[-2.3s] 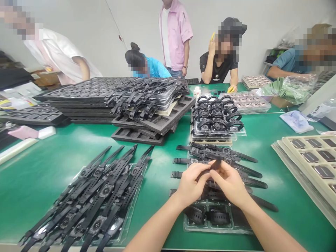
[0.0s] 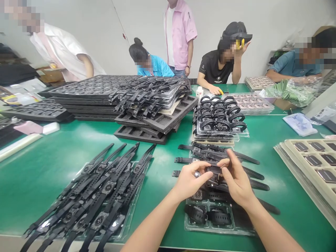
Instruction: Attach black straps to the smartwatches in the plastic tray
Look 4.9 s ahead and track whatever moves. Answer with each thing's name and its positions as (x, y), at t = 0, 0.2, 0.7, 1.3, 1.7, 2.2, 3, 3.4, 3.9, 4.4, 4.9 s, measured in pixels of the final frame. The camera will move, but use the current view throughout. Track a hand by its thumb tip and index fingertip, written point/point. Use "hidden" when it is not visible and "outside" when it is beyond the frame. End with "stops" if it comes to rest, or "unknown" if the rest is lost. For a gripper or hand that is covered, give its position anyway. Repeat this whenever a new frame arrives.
left hand: (211, 174)/(211, 167) (210, 174)/(211, 167) (211, 176)/(212, 169) (211, 177)/(213, 169) (211, 178)/(213, 171) (211, 176)/(211, 168) (210, 175)/(210, 166) (211, 176)/(212, 169) (212, 176)/(213, 169) (208, 174)/(215, 171) (208, 175)/(214, 174)
right hand: (223, 169)/(222, 153) (222, 169)/(216, 166) (219, 170)/(214, 171) (217, 171)/(213, 171) (216, 173)/(211, 174) (217, 172)/(214, 173) (216, 171)/(213, 172) (217, 172)/(213, 173) (215, 172)/(212, 172) (212, 173)/(213, 170) (219, 170)/(217, 168)

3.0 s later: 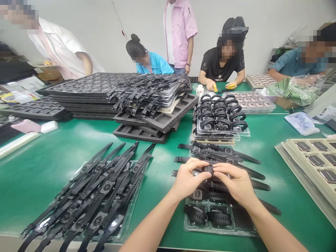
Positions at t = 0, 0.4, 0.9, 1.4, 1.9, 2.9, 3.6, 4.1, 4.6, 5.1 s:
black smartwatch with straps: (211, 175) (211, 176) (210, 177) (215, 178) (218, 179) hidden hidden hidden hidden hidden
black smartwatch with straps: (198, 195) (198, 195) hidden hidden hidden hidden hidden (197, 177) (210, 172) (207, 177)
left hand: (210, 175)/(210, 166) (211, 176)/(212, 169) (212, 176)/(213, 169) (208, 174)/(215, 172) (208, 176)/(215, 174) (194, 163)/(199, 162) (175, 160)/(177, 148) (183, 150)/(185, 150) (204, 173)/(213, 167) (213, 177)/(213, 168)
right hand: (216, 171)/(213, 172) (217, 172)/(213, 173) (215, 172)/(212, 172) (212, 173)/(213, 170) (219, 170)/(217, 168) (204, 200)/(202, 200) unknown

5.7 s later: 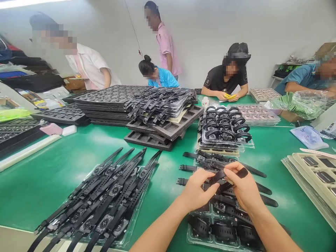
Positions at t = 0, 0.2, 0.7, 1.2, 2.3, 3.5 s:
black smartwatch with straps: (219, 182) (216, 185) (214, 182) (211, 182) (225, 194) (217, 178)
left hand: (217, 186)/(217, 178) (218, 184)/(216, 174) (208, 173)/(213, 168) (210, 175)/(211, 168) (226, 192)/(230, 201) (211, 180)/(218, 176)
right hand: (223, 169)/(225, 171) (220, 174)/(218, 173) (218, 178)/(217, 175) (217, 175)/(212, 171) (230, 163)/(227, 166) (218, 171)/(217, 181)

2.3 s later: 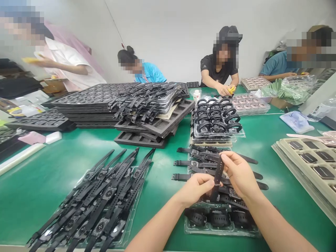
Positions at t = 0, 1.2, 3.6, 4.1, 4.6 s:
black smartwatch with straps: (216, 185) (209, 171) (210, 174) (209, 172) (207, 174)
left hand: (217, 183)/(222, 190) (203, 173)/(209, 169) (210, 177)/(207, 168) (206, 176)/(204, 168) (206, 176)/(205, 168)
right hand: (220, 155)/(218, 157) (209, 163)/(209, 173) (214, 169)/(216, 152) (218, 165)/(213, 165) (213, 167)/(208, 168)

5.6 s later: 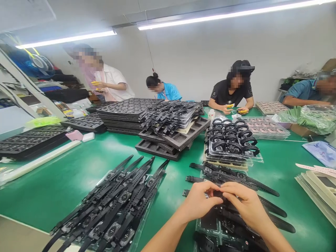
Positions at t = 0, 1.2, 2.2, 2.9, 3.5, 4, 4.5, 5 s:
black smartwatch with straps: (218, 196) (222, 196) (220, 196) (223, 194) (226, 195) (227, 197) (230, 199) (229, 202)
left hand: (222, 202)/(223, 194) (228, 202)/(224, 190) (222, 198)/(223, 190) (223, 200)/(224, 192) (221, 198)/(221, 189) (221, 194)/(228, 191) (221, 197)/(223, 202) (221, 199)/(222, 202)
right hand: (225, 194)/(219, 195) (227, 199)/(224, 195) (226, 195)/(222, 196) (228, 191)/(224, 193) (230, 185)/(225, 186) (225, 193)/(230, 193) (223, 193)/(223, 194) (227, 192)/(226, 194)

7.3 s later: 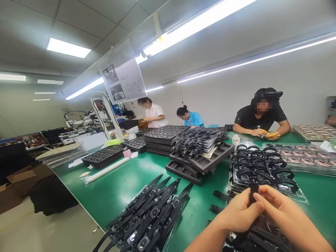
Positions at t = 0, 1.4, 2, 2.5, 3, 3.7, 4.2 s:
black smartwatch with straps: (255, 198) (255, 206) (255, 201) (248, 197) (257, 206) (253, 204) (252, 205)
left hand: (265, 205)/(269, 199) (259, 205)/(258, 195) (264, 214)/(262, 197) (240, 184)/(249, 182) (247, 191)/(253, 189) (249, 190)/(251, 185) (248, 189)/(250, 184)

